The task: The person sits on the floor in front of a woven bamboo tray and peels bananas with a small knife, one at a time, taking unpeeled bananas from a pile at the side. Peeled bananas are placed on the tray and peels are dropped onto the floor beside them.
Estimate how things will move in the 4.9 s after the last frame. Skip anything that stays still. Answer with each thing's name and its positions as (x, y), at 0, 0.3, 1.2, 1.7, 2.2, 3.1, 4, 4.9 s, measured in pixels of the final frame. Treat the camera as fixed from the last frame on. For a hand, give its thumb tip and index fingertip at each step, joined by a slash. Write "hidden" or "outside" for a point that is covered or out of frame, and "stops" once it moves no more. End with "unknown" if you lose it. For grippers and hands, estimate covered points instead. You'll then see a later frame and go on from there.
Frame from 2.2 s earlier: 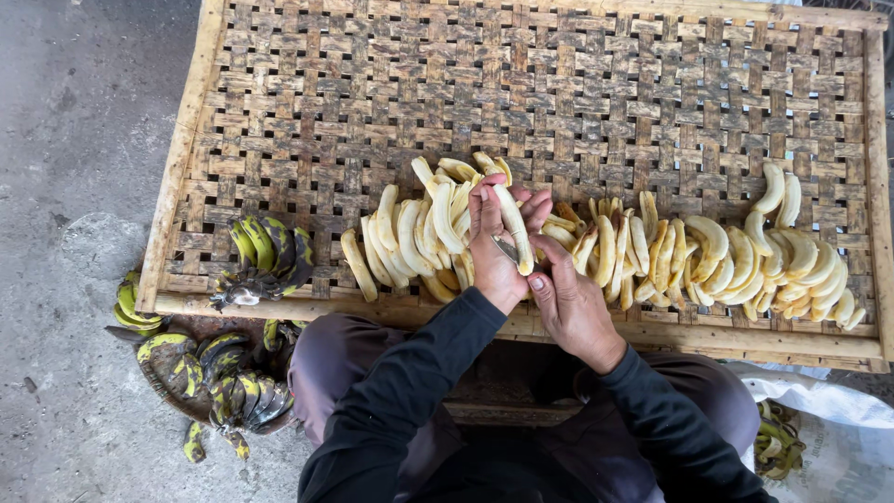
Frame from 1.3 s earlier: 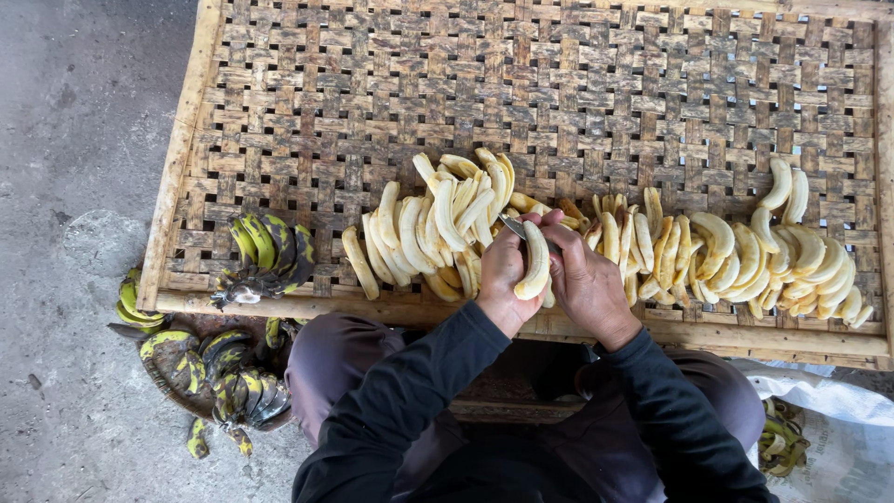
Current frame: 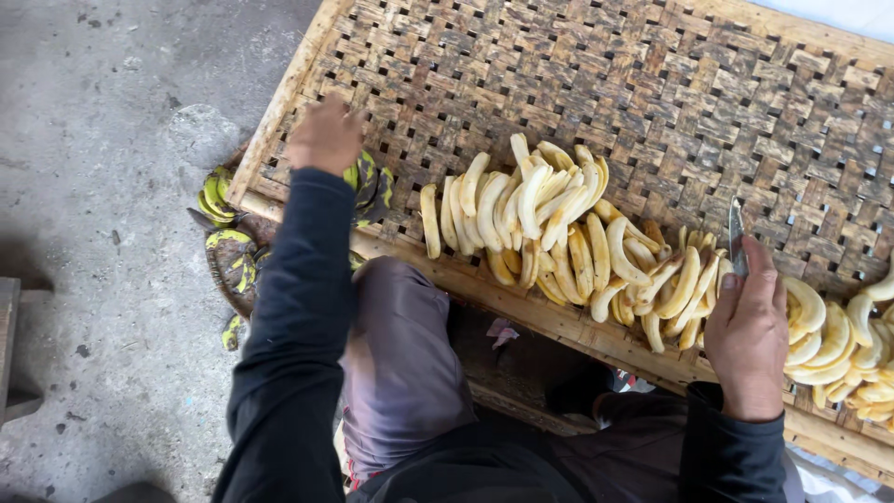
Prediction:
small knife: (736, 238) (745, 233) (708, 259) (679, 280) (706, 289) (679, 306) (795, 322) hidden
bunch of green, black-spotted bananas: (366, 186) (366, 186) (337, 129) (323, 159) (327, 159) (309, 168) stops
small banana: hidden hidden hidden hidden (345, 175) (653, 296) (588, 239) hidden
left hand: (364, 119)/(346, 125) (286, 178)/(304, 220) (326, 154)/(327, 147) (367, 196)/(347, 170) (371, 190)/(352, 167) (649, 313)/(648, 278) (595, 260)/(582, 217) outside
right hand: (731, 276)/(749, 242) (739, 272)/(761, 233) (709, 296)/(730, 259) (682, 318)/(702, 283) (709, 332)/(728, 297) (678, 335)/(700, 294) (810, 331)/(773, 325) outside

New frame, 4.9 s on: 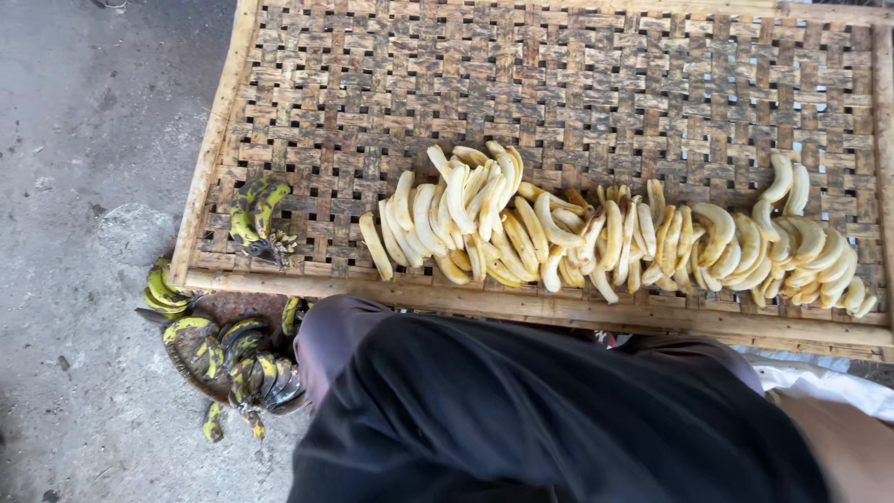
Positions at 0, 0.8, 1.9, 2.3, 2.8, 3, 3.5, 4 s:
small knife: hidden hidden (573, 196) (577, 186) (499, 219) (512, 217) (525, 211) (544, 204)
small banana: hidden (589, 241) (540, 220) (524, 219) (481, 186) (490, 191) (494, 187) (515, 203)
left hand: (717, 424)/(764, 402) (593, 238)/(591, 232) (535, 217)/(542, 213) (510, 215)/(517, 210) (470, 194)/(459, 174) (478, 202)/(468, 177) (481, 194)/(480, 176) (522, 207)/(507, 192)
right hand: outside outside (558, 206)/(557, 204) (552, 201)/(545, 207) (518, 236)/(517, 208) (521, 231)/(519, 206) (540, 226)/(523, 216) (533, 219)/(538, 213)

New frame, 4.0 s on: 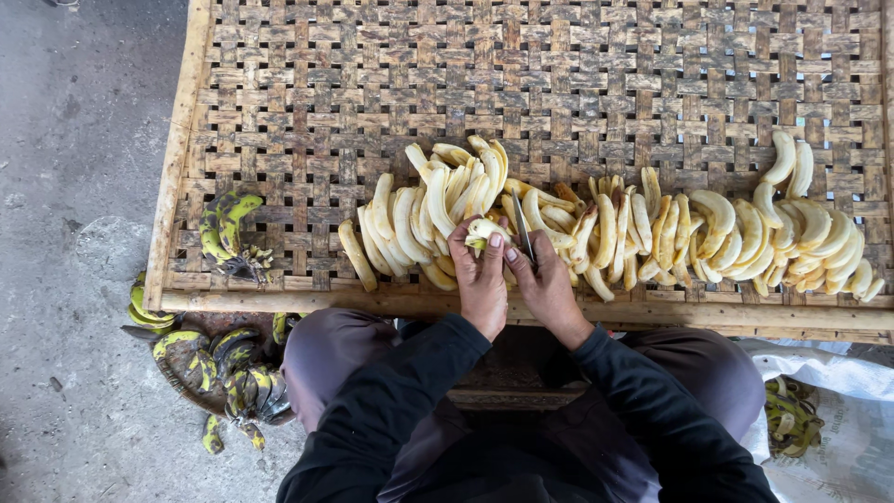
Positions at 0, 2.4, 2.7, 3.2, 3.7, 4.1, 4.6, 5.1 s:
small knife: (522, 231) hidden (483, 307) (450, 292) (450, 284) (449, 262) (442, 254) (474, 224)
small banana: (487, 232) (475, 257) (458, 257) (443, 251) (443, 246) (462, 260) (471, 270) (492, 262)
left hand: (495, 239)/(478, 219) (443, 227)/(461, 210) (421, 230)/(435, 216) (409, 224)/(422, 216) (409, 220)/(423, 213) (431, 225)/(448, 222) (444, 236)/(461, 237) (470, 229)/(491, 225)

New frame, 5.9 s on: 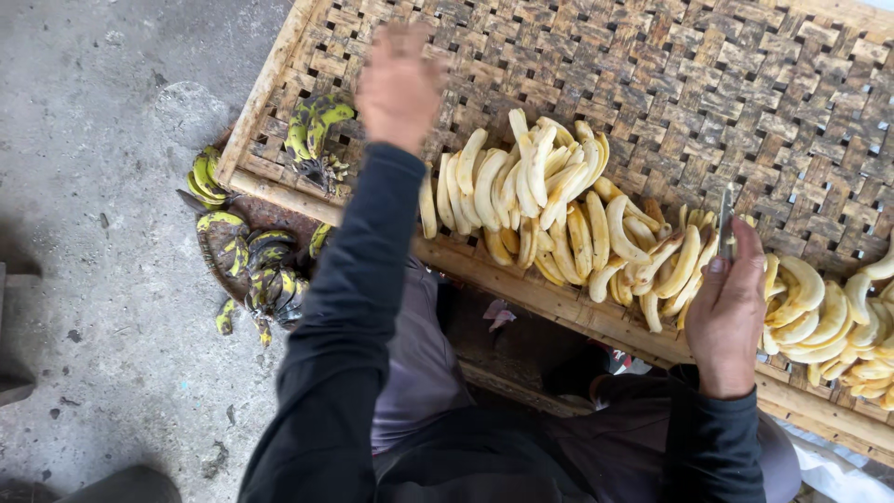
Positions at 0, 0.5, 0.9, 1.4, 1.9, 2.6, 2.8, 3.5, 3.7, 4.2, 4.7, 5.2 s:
small knife: (725, 226) (714, 215) (610, 305) (789, 428) hidden hidden hidden (573, 280) (585, 280) (643, 319) (694, 334) hidden
bunch of green, black-spotted bananas: (316, 137) (313, 107) (519, 213) (562, 297) (399, 168) (357, 163) (341, 170) stops
small banana: hidden hidden hidden hidden hidden (360, 175) (478, 216) (579, 291) (587, 295) (517, 254) (536, 270) (529, 262)
dark banana stalk: hidden hidden hidden (697, 350) hidden hidden hidden outside stops
strip of banana peel: hidden hidden hidden hidden hidden hidden hidden hidden hidden (613, 289) (630, 317) hidden
left hand: (444, 71)/(417, 40) (329, 111)/(276, 86) (523, 200)/(526, 191) (596, 347)/(604, 335) (421, 225)/(397, 189) (380, 183)/(336, 145) (492, 239)/(484, 198) (561, 302)/(567, 281) (569, 311)/(581, 291) (515, 260)/(483, 232) (515, 244)/(532, 229) (510, 236)/(532, 226)
right hand: (718, 259)/(739, 225) (706, 248)/(727, 220) (554, 326)/(608, 280) (694, 393)/(717, 401) outside unknown

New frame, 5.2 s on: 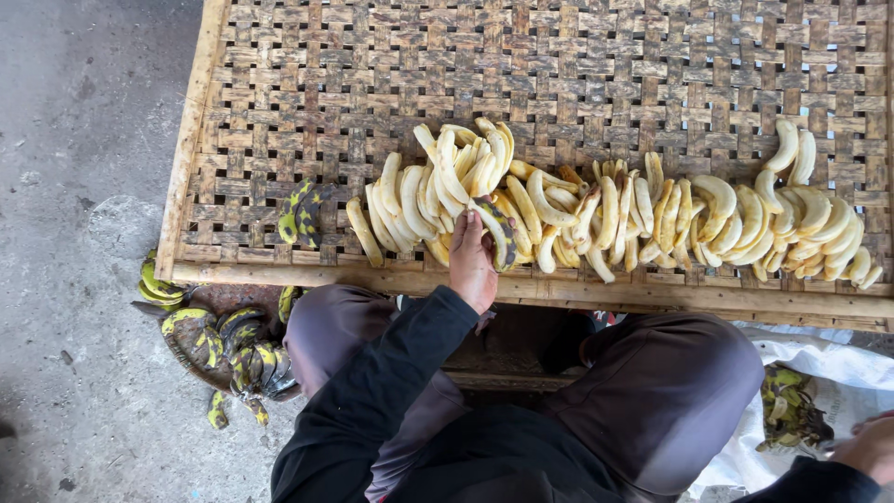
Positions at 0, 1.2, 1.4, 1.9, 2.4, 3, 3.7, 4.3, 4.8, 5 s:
small knife: hidden (545, 223) (543, 212) (559, 212) (518, 246) (600, 216) hidden hidden (469, 262) (468, 264)
small banana: (496, 232) (501, 246) (513, 242) (516, 250) (497, 240) (528, 235) (500, 237) (495, 225) (458, 226) (459, 226)
green banana peel: hidden hidden hidden hidden hidden (550, 231) (832, 256) hidden hidden hidden
left hand: (471, 215)/(488, 200) (487, 225)/(496, 212) (499, 223)/(508, 210) (503, 225)/(508, 211) (471, 211)/(485, 218) (503, 223)/(506, 202) (492, 211)/(510, 190) (469, 199)/(477, 181) (426, 202)/(437, 189) (427, 199)/(438, 186)
right hand: (875, 411)/(866, 423) (520, 231)/(520, 230) (531, 230)/(524, 228) (532, 230)/(523, 233) (505, 257)/(519, 236) (568, 228)/(559, 228) (881, 323)/(867, 316) (816, 303)/(809, 285) (487, 282)/(487, 242) (485, 283)/(484, 243)

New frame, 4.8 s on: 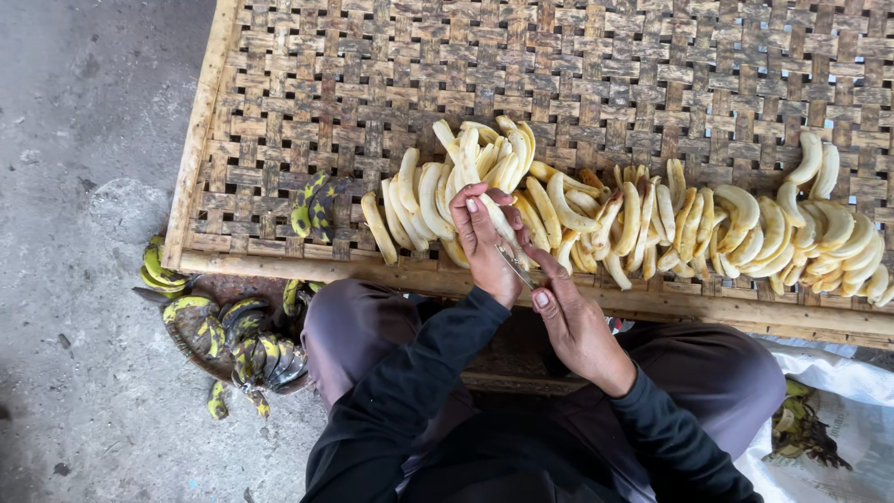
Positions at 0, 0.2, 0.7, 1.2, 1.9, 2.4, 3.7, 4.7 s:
small knife: (515, 268) (513, 270) (506, 249) (499, 243) (632, 182) (720, 200) (609, 258) (866, 285)
small banana: (504, 229) (504, 230) (522, 247) (522, 267) (539, 188) hidden hidden hidden
small banana: hidden hidden hidden hidden hidden hidden (620, 263) (499, 210)
left hand: (472, 203)/(483, 189) (473, 200)/(483, 186) (494, 211)/(510, 207) (511, 231)/(516, 232) (557, 195)/(554, 174) (390, 151)/(361, 137) (601, 277)/(609, 244) (488, 218)/(466, 186)
right hand: (536, 291)/(535, 248) (531, 291)/(530, 249) (535, 276)/(539, 242) (531, 271)/(532, 242) (639, 217)/(646, 179) (725, 225)/(737, 195) (626, 284)/(627, 248) (881, 312)/(832, 310)

